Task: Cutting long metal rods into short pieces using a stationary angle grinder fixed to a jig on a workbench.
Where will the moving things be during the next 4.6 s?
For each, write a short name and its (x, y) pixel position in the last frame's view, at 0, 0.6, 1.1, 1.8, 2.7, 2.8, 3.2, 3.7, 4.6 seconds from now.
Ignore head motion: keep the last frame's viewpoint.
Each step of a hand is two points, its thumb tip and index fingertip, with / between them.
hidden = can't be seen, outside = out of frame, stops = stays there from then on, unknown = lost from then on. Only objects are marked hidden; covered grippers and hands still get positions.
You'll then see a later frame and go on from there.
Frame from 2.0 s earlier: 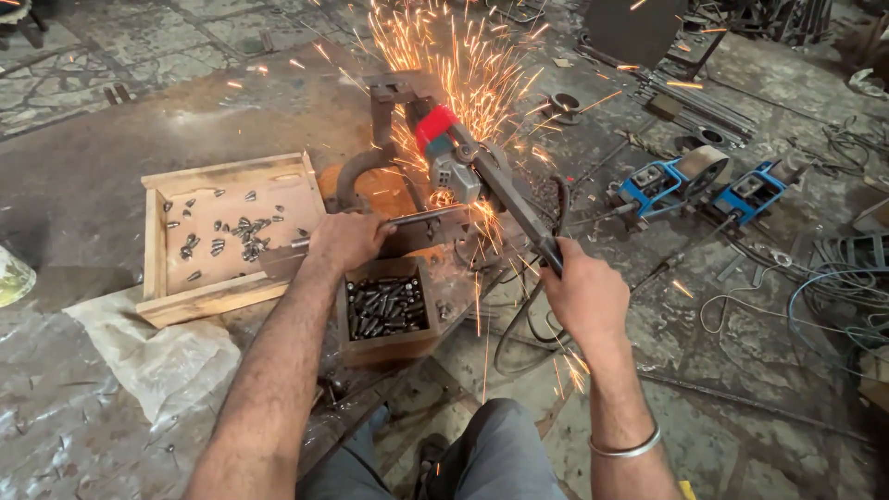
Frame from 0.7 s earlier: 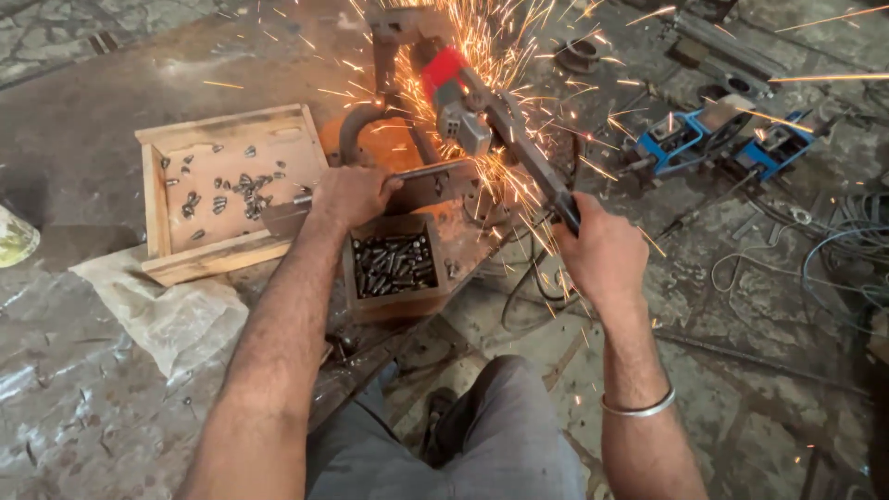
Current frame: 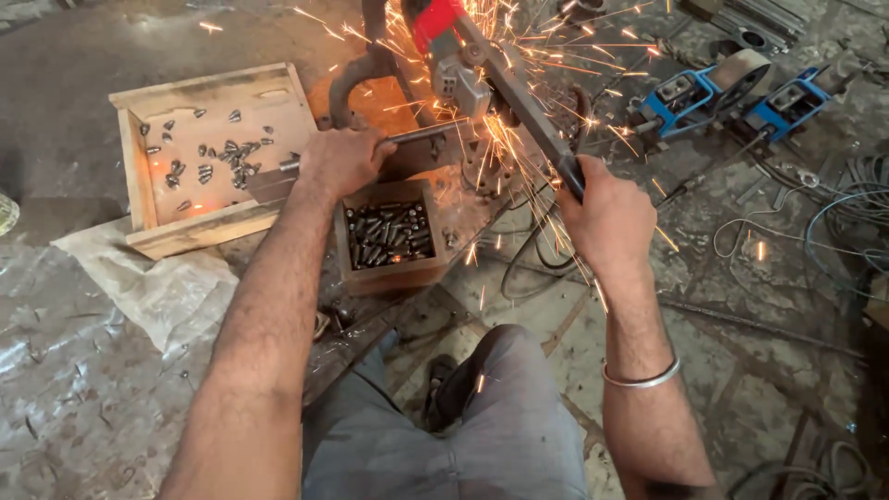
shiny steel rod: (374, 144) (373, 144) (376, 138) (348, 162) (367, 191) (354, 191) (305, 204) (472, 198) (296, 231)
angle grinder with red tape and lever handle: (475, 72) (478, 71) (481, 59) (497, 37) (489, 31) (488, 38) (486, 34) (486, 30) (484, 40)
left hand: (392, 147)/(375, 144) (391, 147)/(373, 145) (390, 147)/(375, 146) (332, 185)/(321, 187) (369, 200)/(380, 204) (364, 216)/(372, 212) (325, 238)/(314, 223) (479, 203)/(474, 207) (318, 261)/(301, 246)
right hand: (560, 192)/(581, 162) (559, 194)/(581, 162) (566, 184)/(586, 153) (623, 90)/(638, 44) (628, 93)/(650, 37) (627, 91)/(650, 41) (629, 95)/(652, 45) (625, 83)/(649, 28) (622, 98)/(644, 48)

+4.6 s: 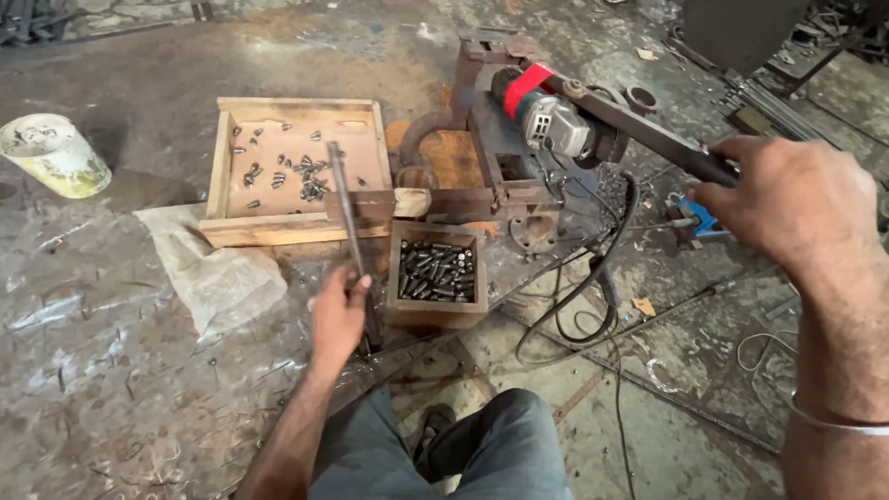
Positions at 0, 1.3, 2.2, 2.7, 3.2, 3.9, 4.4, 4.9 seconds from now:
shiny steel rod: (353, 246) (380, 255) (378, 239) (379, 240) (377, 243) (414, 197) (449, 190) (456, 189)
angle grinder with red tape and lever handle: (575, 118) (574, 122) (570, 122) (569, 127) (569, 126) (569, 127) (569, 127) (563, 135)
left hand: (366, 278)/(352, 261) (391, 197)/(386, 190) (375, 136)/(368, 133) (385, 155)/(374, 137) (379, 267)/(370, 260) (422, 206)/(424, 191) (438, 193)/(446, 186) (437, 195)/(441, 186)
right hand: (696, 193)/(722, 154) (697, 200)/(723, 169) (681, 211)/(705, 186) (674, 220)/(700, 201) (675, 216)/(698, 197) (682, 211)/(702, 190) (680, 210)/(701, 192) (658, 232)/(680, 212)

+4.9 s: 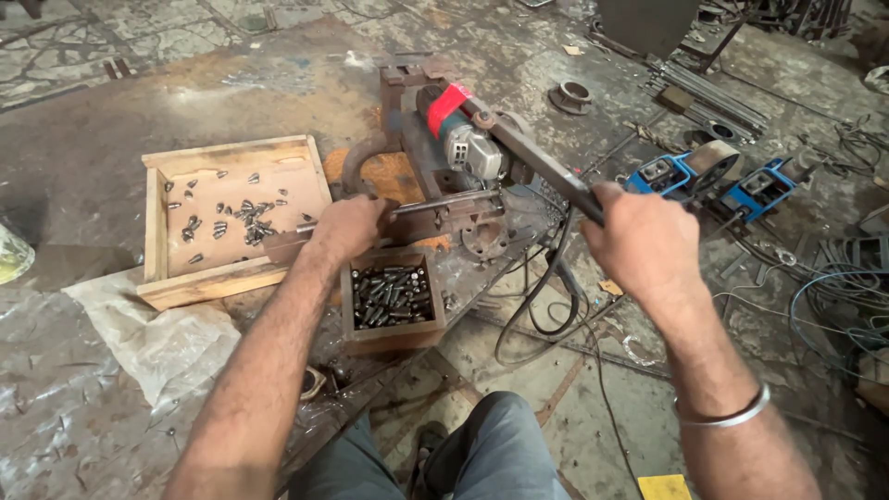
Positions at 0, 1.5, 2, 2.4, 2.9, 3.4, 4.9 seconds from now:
shiny steel rod: (397, 211) (390, 212) (388, 210) (389, 211) (388, 212) (389, 209) (360, 234)
angle grinder with red tape and lever handle: (488, 144) (485, 154) (485, 154) (485, 154) (485, 153) (483, 153) (448, 172)
left hand: (380, 220)/(383, 210) (400, 215)/(386, 219) (400, 215)/(384, 218) (401, 215)/(385, 218) (405, 213)/(387, 215) (403, 213)/(387, 214) (376, 235)/(362, 231)
right hand: (584, 225)/(601, 202) (726, 382)/(737, 393) unknown

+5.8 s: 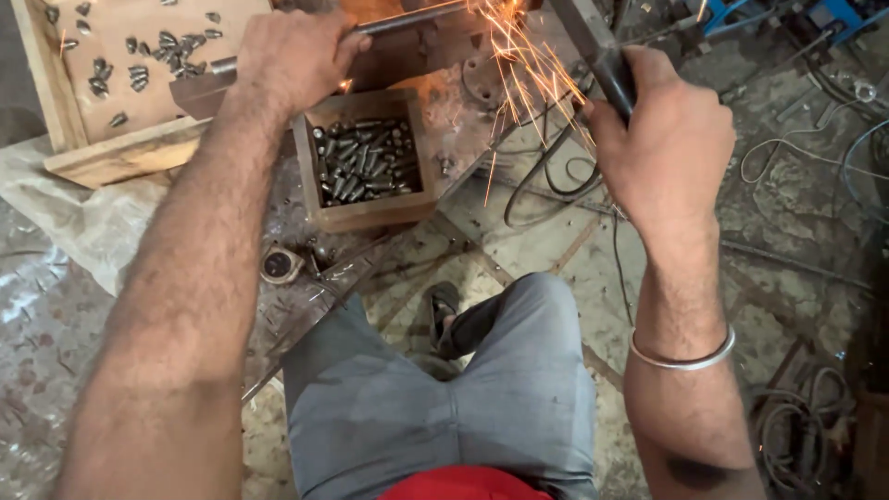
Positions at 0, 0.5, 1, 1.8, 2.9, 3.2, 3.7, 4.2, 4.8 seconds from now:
shiny steel rod: (340, 35) (346, 35) (338, 36) (347, 38) (345, 35) (352, 33) (366, 34) (293, 71) (279, 97)
angle grinder with red tape and lever handle: (572, 11) outside outside outside outside outside outside outside outside
left hand: (368, 43)/(341, 42) (367, 40)/(339, 38) (366, 36)/(341, 36) (369, 41)/(346, 43) (371, 40)/(348, 42) (369, 44)/(345, 45) (355, 50)/(338, 40) (264, 114)/(250, 105) (274, 91)/(290, 92)
right hand: (598, 107)/(627, 60) (584, 103)/(619, 60) (587, 103)/(621, 56) (584, 107)/(622, 52) (583, 110)/(617, 56) (592, 110)/(626, 55) outside outside outside

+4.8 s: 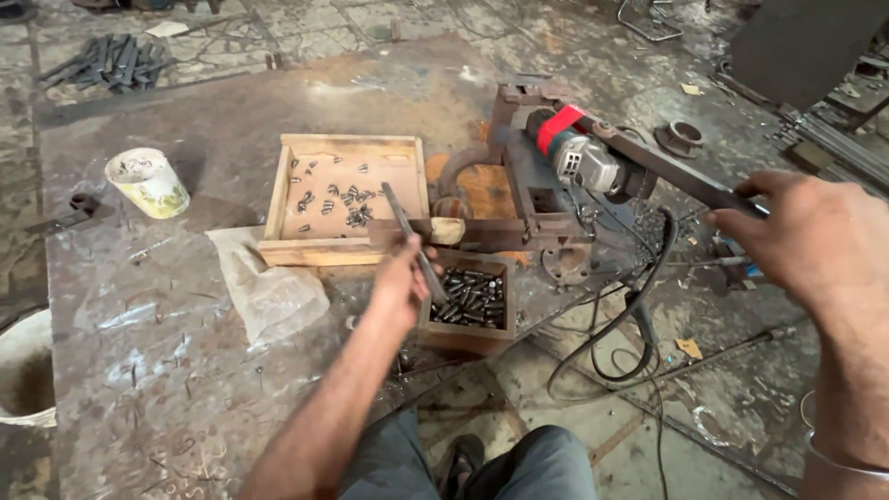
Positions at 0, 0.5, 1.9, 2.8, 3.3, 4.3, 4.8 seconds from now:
shiny steel rod: (414, 243) (487, 299) (569, 306) (405, 272) (430, 265) stops
left hand: (414, 239)/(422, 242) (467, 327)/(478, 328) (547, 323)/(545, 315) (411, 307)/(408, 290) (434, 289)/(425, 268) (458, 289)/(463, 281) (455, 290)/(457, 290)

